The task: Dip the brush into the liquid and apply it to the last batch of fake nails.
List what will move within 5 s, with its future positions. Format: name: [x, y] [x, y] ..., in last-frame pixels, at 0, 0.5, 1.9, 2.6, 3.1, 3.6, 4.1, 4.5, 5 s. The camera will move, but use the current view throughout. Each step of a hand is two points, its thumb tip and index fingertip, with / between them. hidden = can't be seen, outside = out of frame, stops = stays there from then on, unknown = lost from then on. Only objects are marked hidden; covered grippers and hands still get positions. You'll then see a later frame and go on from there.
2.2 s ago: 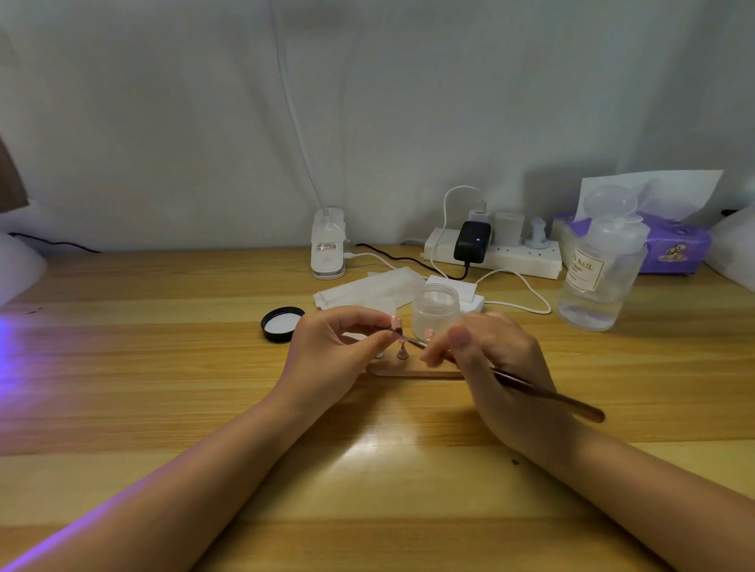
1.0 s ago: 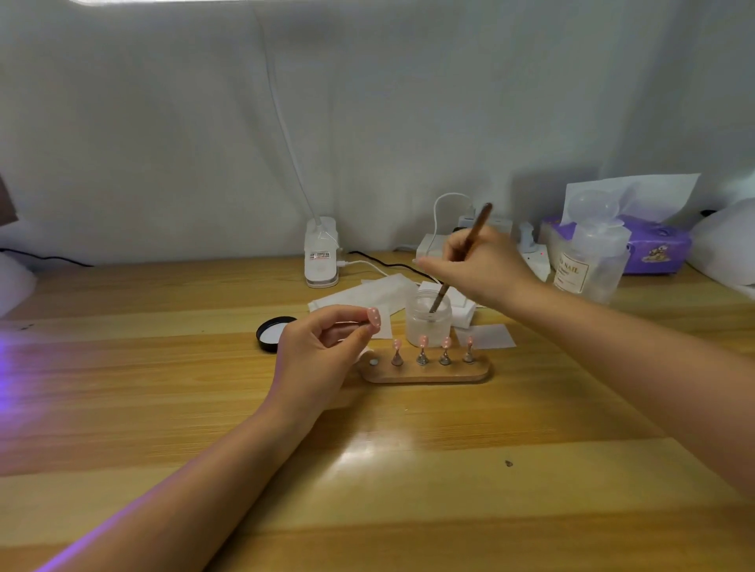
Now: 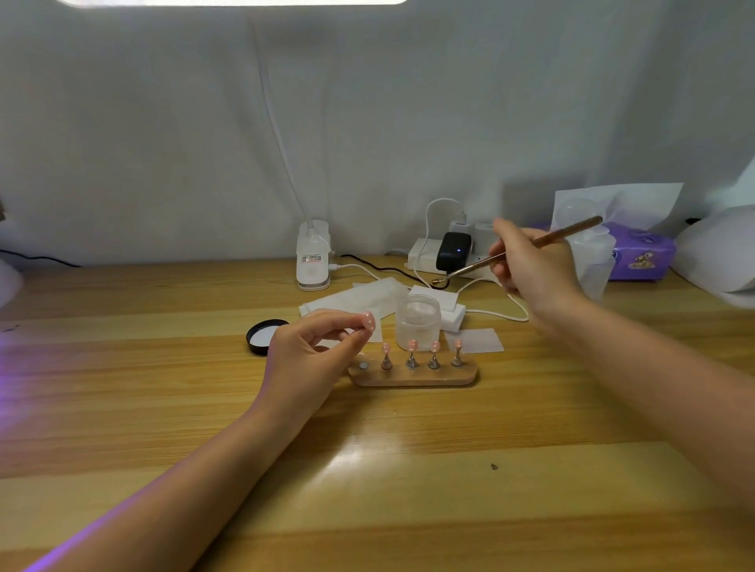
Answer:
rose-gold nail brush: [518, 250] [469, 368] [468, 374] [458, 373] [475, 378] [478, 377] [461, 366] [465, 368] [461, 363]
right hand: [495, 216]/[486, 246] [439, 315]/[404, 332] [429, 321]/[401, 351] [421, 321]/[399, 349] [436, 320]/[409, 361] [436, 319]/[409, 352] [424, 320]/[399, 339] stops

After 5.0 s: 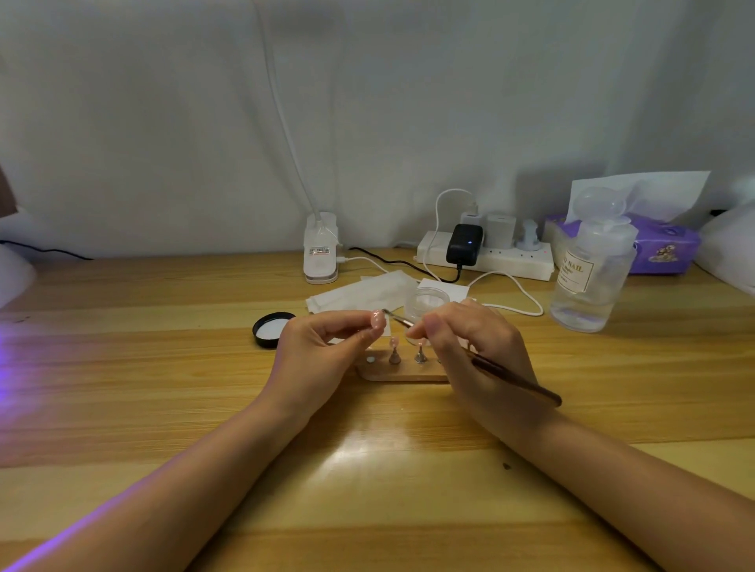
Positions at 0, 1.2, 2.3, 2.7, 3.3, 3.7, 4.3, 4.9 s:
rose-gold nail brush: [473, 357] [473, 367] [485, 363] [490, 363] [476, 368] [478, 363] [479, 374] [472, 359]
right hand: [431, 312]/[407, 333] [427, 318]/[407, 342] [442, 312]/[414, 341] [449, 311]/[418, 345] [430, 318]/[407, 347] [434, 314]/[408, 343] [424, 324]/[401, 354] [423, 319]/[404, 335]

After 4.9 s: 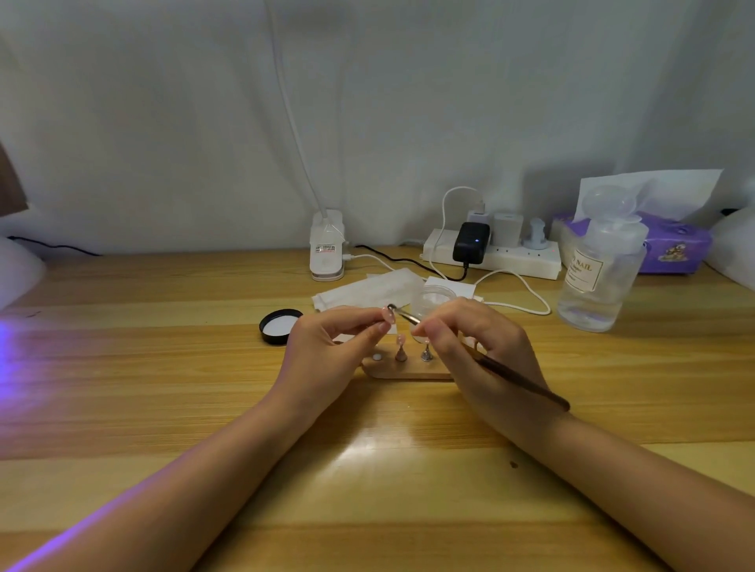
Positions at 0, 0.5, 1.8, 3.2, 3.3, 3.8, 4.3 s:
rose-gold nail brush: [480, 357] [476, 360] [473, 368] [487, 373] [497, 371] [494, 370] [489, 367]
right hand: [431, 316]/[411, 333] [422, 323]/[412, 336] [425, 323]/[412, 340] [442, 319]/[426, 355] [455, 314]/[430, 353] [451, 313]/[422, 345] [451, 312]/[418, 341]

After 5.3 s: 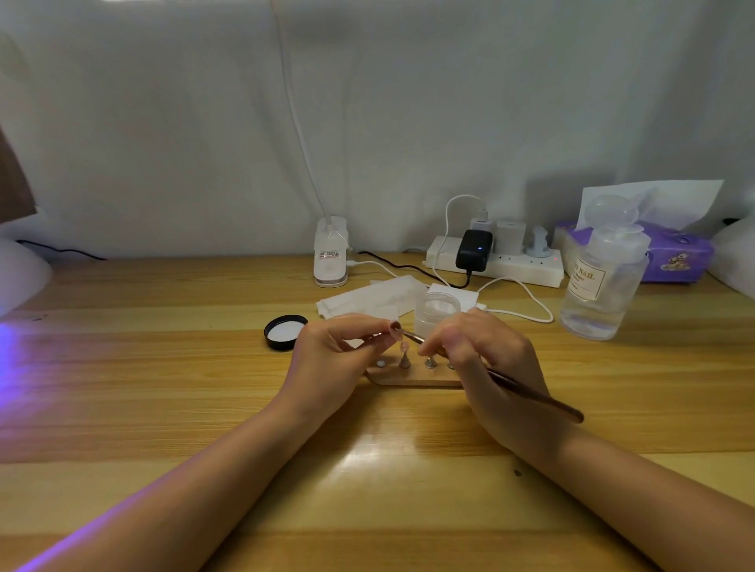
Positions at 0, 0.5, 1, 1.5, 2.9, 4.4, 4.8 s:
rose-gold nail brush: [488, 374] [493, 371] [496, 362] stops
right hand: [449, 321]/[421, 350] [451, 319]/[422, 351] [462, 310]/[428, 341] [469, 306]/[432, 333] [470, 306]/[434, 331] [458, 313]/[424, 339] [465, 306]/[433, 334]

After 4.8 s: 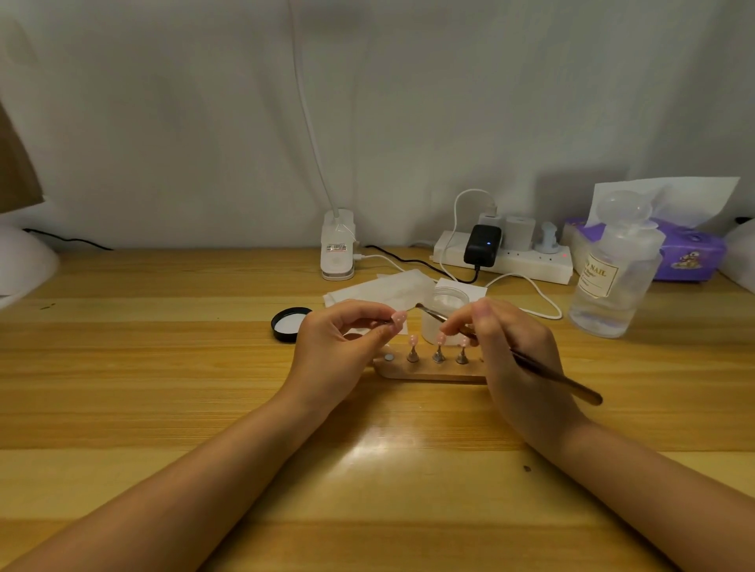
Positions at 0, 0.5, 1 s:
rose-gold nail brush: [510, 353] [521, 349] [546, 358]
pink fake nail on small metal holder: [399, 318] [395, 314] [390, 337]
left hand: [405, 324]/[406, 309] [399, 317]/[405, 303] [399, 345]/[402, 339]
right hand: [478, 300]/[444, 327] [489, 294]/[458, 312] [527, 344]/[509, 325]

